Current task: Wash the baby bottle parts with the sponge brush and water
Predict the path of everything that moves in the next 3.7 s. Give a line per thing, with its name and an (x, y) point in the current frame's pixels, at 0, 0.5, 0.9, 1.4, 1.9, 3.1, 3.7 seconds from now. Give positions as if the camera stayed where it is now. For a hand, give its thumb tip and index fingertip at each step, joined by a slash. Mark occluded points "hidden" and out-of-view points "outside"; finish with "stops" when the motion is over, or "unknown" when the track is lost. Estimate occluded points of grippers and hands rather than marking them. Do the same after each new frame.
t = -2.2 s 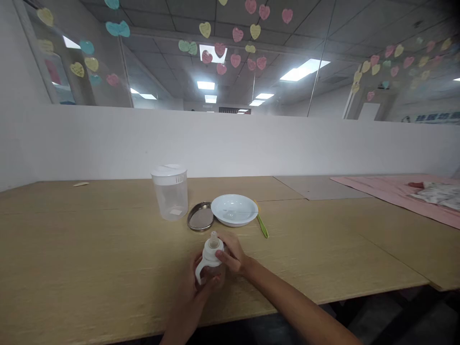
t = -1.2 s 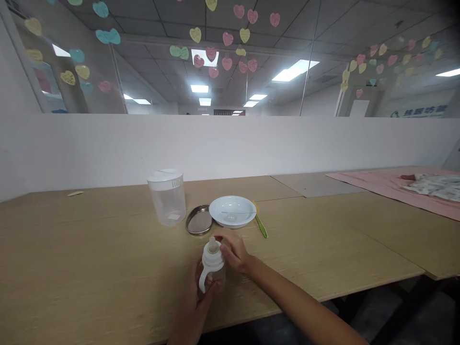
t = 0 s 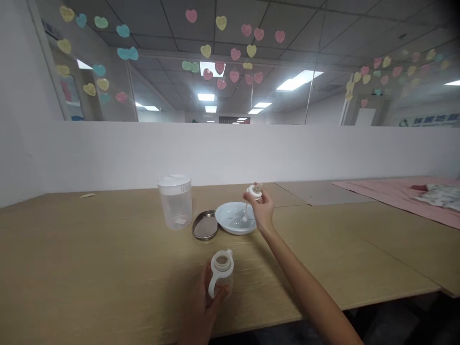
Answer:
white bottle screw ring: (254, 193) (251, 204) (238, 212) (247, 210) (250, 210) (252, 211) (252, 213)
clear silicone bottle nipple: (256, 187) (251, 198) (237, 206) hidden hidden hidden hidden
right hand: (248, 193)/(254, 184) (247, 204)/(250, 196) (234, 216)/(235, 204) (242, 213)/(246, 207) (246, 212)/(250, 206) (246, 210)/(250, 208) (250, 213)/(253, 210)

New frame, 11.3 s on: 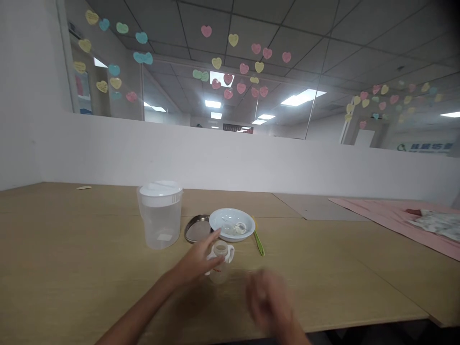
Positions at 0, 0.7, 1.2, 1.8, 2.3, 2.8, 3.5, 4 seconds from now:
clear silicone bottle nipple: hidden hidden (225, 217) (207, 217) (205, 218) (196, 214) (199, 217) (188, 214)
yellow sponge brush with green handle: (257, 239) (257, 229) (258, 220) (257, 208) (226, 216) (225, 220) (224, 215) (221, 215)
left hand: (223, 251)/(221, 226) (241, 233)/(233, 240) (229, 218)/(231, 218) (212, 221)/(212, 217) (210, 222)/(210, 219) (202, 219)/(202, 216) (207, 219)/(204, 219) (194, 215)/(195, 217)
right hand: (244, 263)/(243, 259) (257, 231)/(257, 233) (262, 231)/(260, 226) (264, 221)/(263, 222) (244, 222)/(237, 214) (243, 224)/(234, 218) (244, 222)/(235, 216) (240, 223)/(233, 214)

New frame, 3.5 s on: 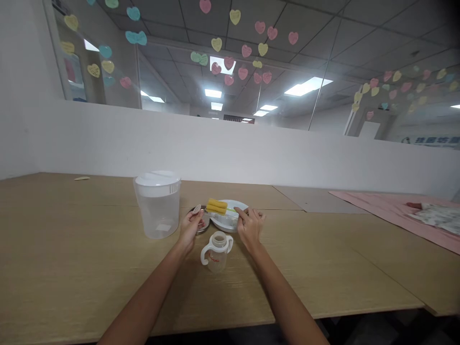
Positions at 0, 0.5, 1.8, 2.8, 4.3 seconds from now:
clear silicone bottle nipple: (197, 209) (185, 206) (198, 217) (197, 215) hidden
yellow sponge brush with green handle: (223, 208) (220, 207) (231, 199) (238, 208) (220, 204)
left hand: (205, 212)/(202, 212) (192, 207)/(192, 210) (203, 223)/(202, 227) (208, 225)/(210, 223) (209, 220)/(204, 203)
right hand: (243, 215)/(234, 209) (238, 216)/(232, 207) (248, 210)/(244, 208) (253, 216)/(249, 212) (241, 212)/(239, 213)

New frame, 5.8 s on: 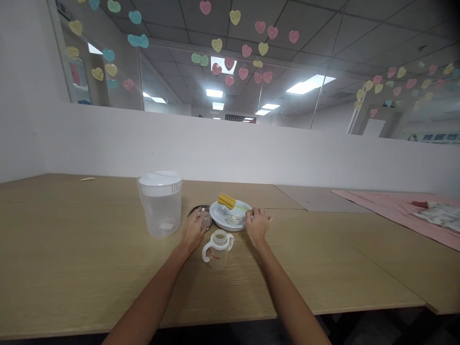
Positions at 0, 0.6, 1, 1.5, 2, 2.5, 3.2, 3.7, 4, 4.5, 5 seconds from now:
yellow sponge brush with green handle: (231, 204) (234, 203) (234, 203) (233, 204) (234, 203) (235, 204) (227, 206) (232, 208) (230, 216) (240, 212) (243, 212)
left hand: (207, 224)/(208, 215) (203, 223)/(204, 225) (202, 223)/(202, 225) (196, 220)/(202, 219) (204, 223)/(204, 226) (222, 210)/(225, 211) (209, 210)/(212, 210) (199, 217)/(203, 213) (196, 220)/(203, 213) (199, 222)/(205, 218) (200, 223)/(206, 220)

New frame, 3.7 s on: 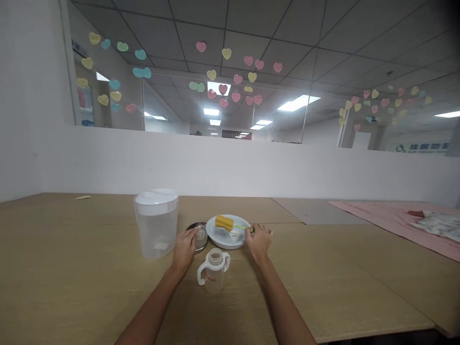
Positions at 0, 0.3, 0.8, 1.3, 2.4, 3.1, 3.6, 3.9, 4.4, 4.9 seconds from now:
white bottle screw ring: (234, 235) (234, 235) (234, 235) (234, 235) (222, 234) (212, 233) (201, 224) (205, 222) (207, 225) (188, 229)
yellow sponge brush with green handle: (230, 224) (229, 233) (238, 229) (241, 228) (226, 230) (226, 222) (219, 245) (222, 235) (224, 233) (225, 231)
left hand: (196, 235)/(201, 230) (194, 238)/(201, 230) (197, 241)/(203, 236) (198, 241)/(204, 238) (221, 249)/(228, 237) (214, 240)/(215, 240) (202, 231)/(204, 228) (203, 231)/(205, 227) (204, 233)/(208, 229) (185, 229)/(189, 227)

